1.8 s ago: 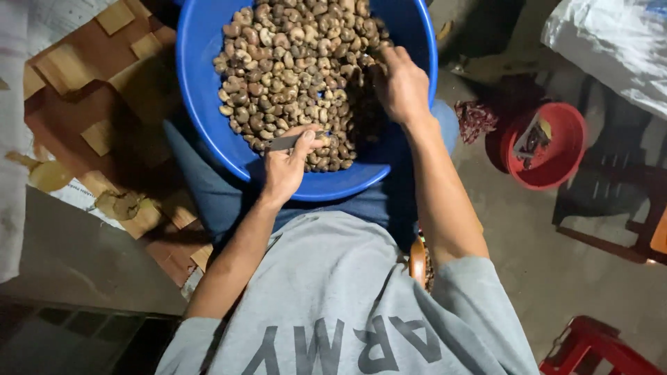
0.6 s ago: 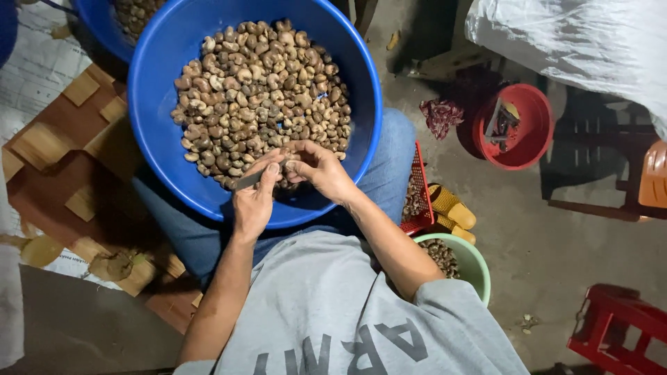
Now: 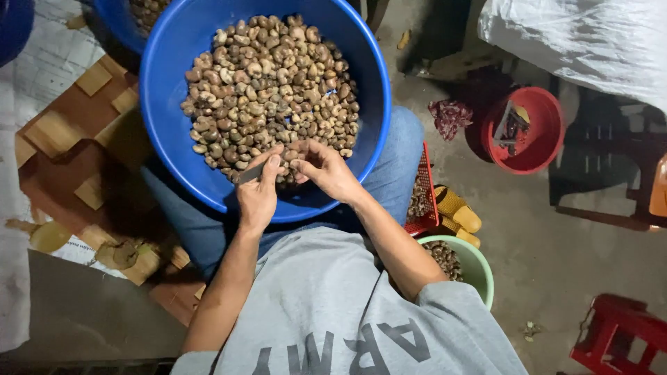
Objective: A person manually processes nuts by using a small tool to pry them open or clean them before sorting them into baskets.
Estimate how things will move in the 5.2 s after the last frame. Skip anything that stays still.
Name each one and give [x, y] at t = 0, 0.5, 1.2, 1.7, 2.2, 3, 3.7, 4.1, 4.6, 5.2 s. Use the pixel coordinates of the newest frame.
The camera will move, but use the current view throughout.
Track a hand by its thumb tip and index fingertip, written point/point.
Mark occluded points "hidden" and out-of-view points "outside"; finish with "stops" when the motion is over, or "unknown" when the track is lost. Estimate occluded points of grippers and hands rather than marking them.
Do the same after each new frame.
right hand: [296, 163]/[290, 149] [292, 163]/[291, 156] [293, 163]/[291, 150] [293, 162]/[292, 151] [294, 165]/[292, 155] [297, 160]/[293, 167] [304, 153]/[291, 143] [302, 155]/[290, 143] [297, 161]/[291, 143] [289, 169]/[288, 150]

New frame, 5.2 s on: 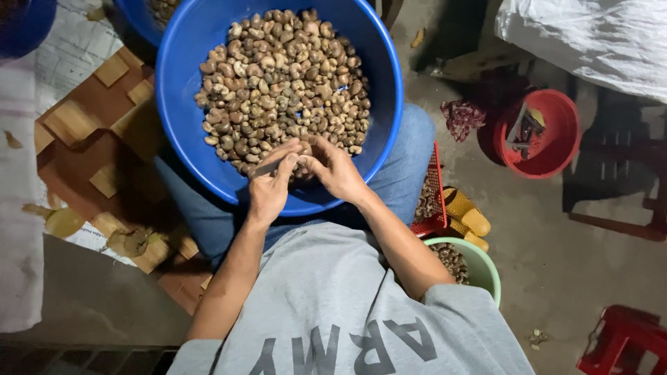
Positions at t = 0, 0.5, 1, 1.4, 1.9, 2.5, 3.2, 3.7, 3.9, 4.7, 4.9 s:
brown cashew nut: [302, 152] [305, 148] [307, 147] [388, 153] hidden hidden hidden hidden hidden hidden hidden
brown cashew nut: hidden hidden hidden hidden hidden hidden [302, 126] [301, 148] stops
left hand: [294, 153]/[298, 145] [291, 154]/[298, 146] [288, 153]/[295, 143] [285, 149]/[293, 140] [295, 149]/[303, 140] [288, 148]/[298, 144] [275, 144]/[282, 134] [288, 151]/[293, 143] [289, 153]/[298, 144] stops
right hand: [299, 162]/[299, 143] [307, 154]/[301, 142] [318, 144]/[301, 135] [386, 155]/[384, 134] [461, 246]/[462, 244] [378, 128]/[368, 105] [304, 125]/[303, 122] [305, 152]/[303, 139] [302, 153]/[305, 137] [305, 156]/[306, 141] [303, 155]/[306, 143]

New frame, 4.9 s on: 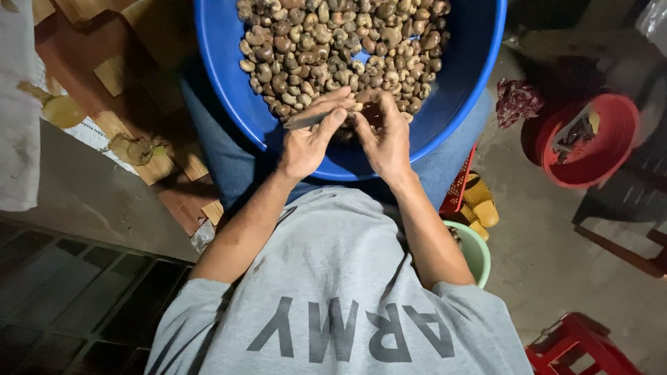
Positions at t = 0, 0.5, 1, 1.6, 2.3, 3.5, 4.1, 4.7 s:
brown cashew nut: [354, 108] [354, 106] [352, 104] [401, 119] hidden hidden hidden hidden
left hand: [343, 111]/[352, 102] [341, 108]/[351, 98] [339, 107]/[349, 97] [340, 101]/[351, 92] [343, 105]/[349, 93] [339, 99]/[350, 87] [339, 105]/[352, 92] [338, 106]/[351, 94]
right hand: [354, 113]/[363, 99] [353, 112]/[361, 100] [351, 112]/[354, 105] [404, 122]/[404, 115] [470, 226]/[477, 229] [359, 97]/[354, 86] [368, 104]/[363, 86] [354, 111]/[355, 93]

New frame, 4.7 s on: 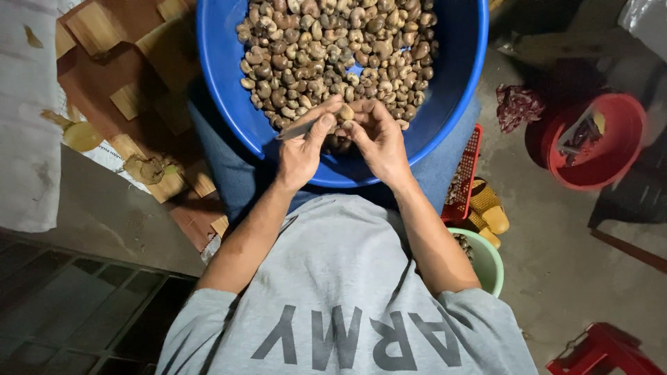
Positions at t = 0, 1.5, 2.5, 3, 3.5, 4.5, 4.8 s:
right hand: [347, 123]/[347, 106] [351, 121]/[347, 98] [348, 125]/[347, 97] [343, 129]/[346, 102] [340, 129]/[346, 108] [465, 197]/[474, 202] [465, 245]/[475, 247]

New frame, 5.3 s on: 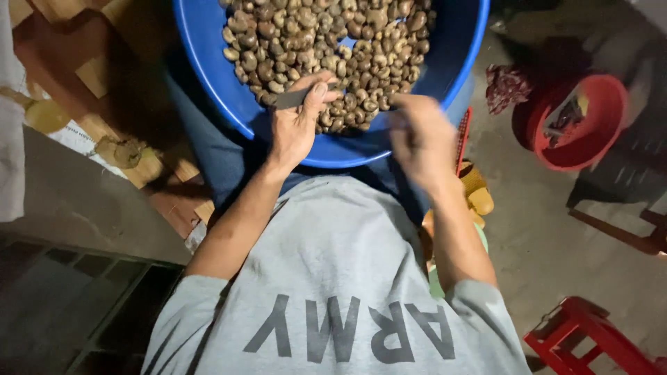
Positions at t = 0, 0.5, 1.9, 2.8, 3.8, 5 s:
left hand: [321, 87]/[331, 75] [319, 87]/[327, 75] [327, 103]/[339, 91] stops
right hand: [398, 122]/[395, 102] [341, 124]/[338, 118] [346, 101]/[343, 76] [341, 107]/[345, 81] [344, 108]/[348, 82] [346, 103]/[347, 94]

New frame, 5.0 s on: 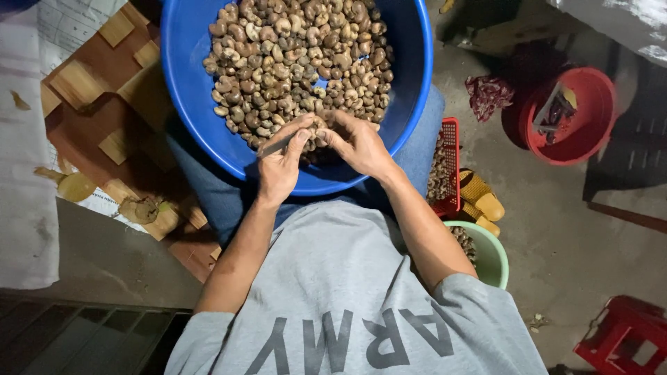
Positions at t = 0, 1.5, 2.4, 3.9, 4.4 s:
right hand: [320, 132]/[321, 124] [331, 125]/[326, 118] [476, 227]/[477, 229] [333, 126]/[320, 119] [332, 126]/[319, 114]

